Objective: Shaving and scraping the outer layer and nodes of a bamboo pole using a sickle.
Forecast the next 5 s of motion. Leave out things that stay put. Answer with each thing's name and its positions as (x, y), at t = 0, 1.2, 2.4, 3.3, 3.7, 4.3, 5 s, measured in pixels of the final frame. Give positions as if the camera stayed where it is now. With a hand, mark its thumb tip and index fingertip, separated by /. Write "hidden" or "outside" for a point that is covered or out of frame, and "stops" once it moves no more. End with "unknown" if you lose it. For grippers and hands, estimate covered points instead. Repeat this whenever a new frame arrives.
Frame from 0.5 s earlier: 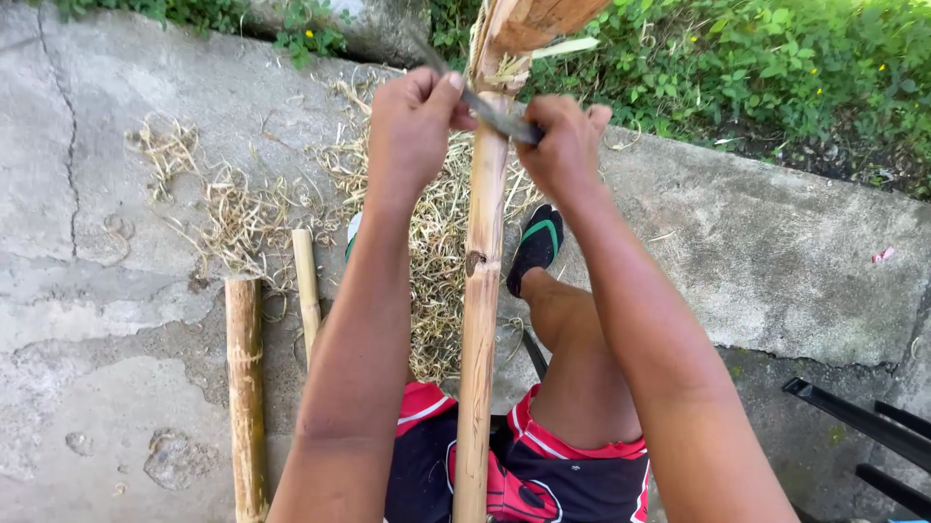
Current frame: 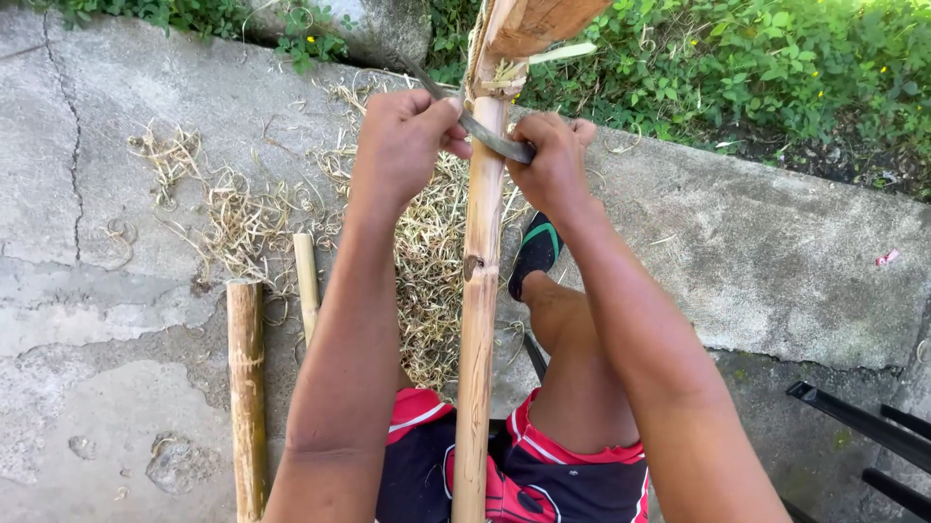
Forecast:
curved metal sickle: (493, 141) (507, 137) (495, 128) (507, 134) (503, 110) (507, 122) (510, 101)
left hand: (454, 97)/(462, 125) (514, 215)/(503, 179) (443, 96)/(461, 118) (451, 95)/(466, 119) (441, 61)/(459, 89) (457, 67)/(471, 95) (465, 52)/(475, 86)
right hand: (512, 143)/(521, 143) (546, 146)/(555, 147) (550, 126)/(550, 128) (564, 143)/(568, 141) (560, 110)/(560, 117) (544, 120)/(548, 124) (540, 95)/(545, 102)

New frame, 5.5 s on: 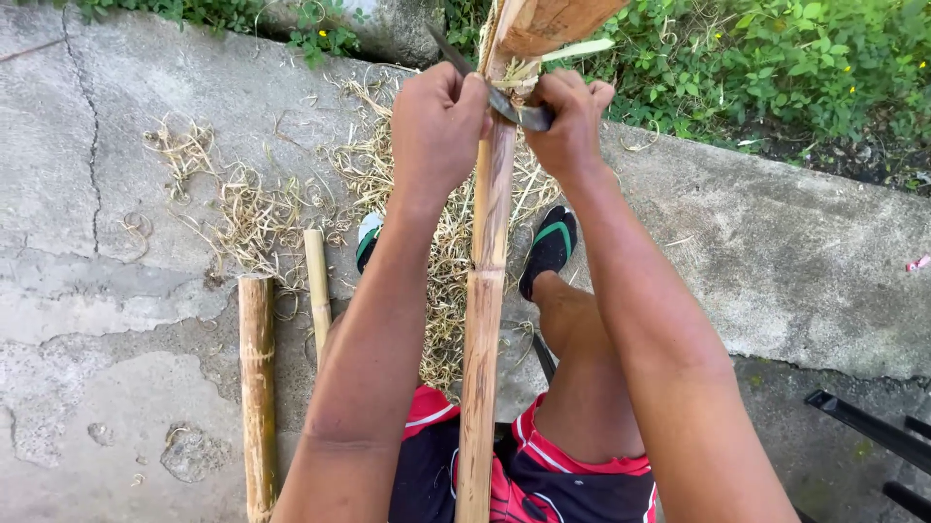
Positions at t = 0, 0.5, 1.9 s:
left hand: (475, 79)/(485, 110) (477, 90)/(486, 124) (513, 203)/(502, 173)
right hand: (525, 104)/(536, 109) (515, 102)/(527, 109) (548, 111)/(554, 123)

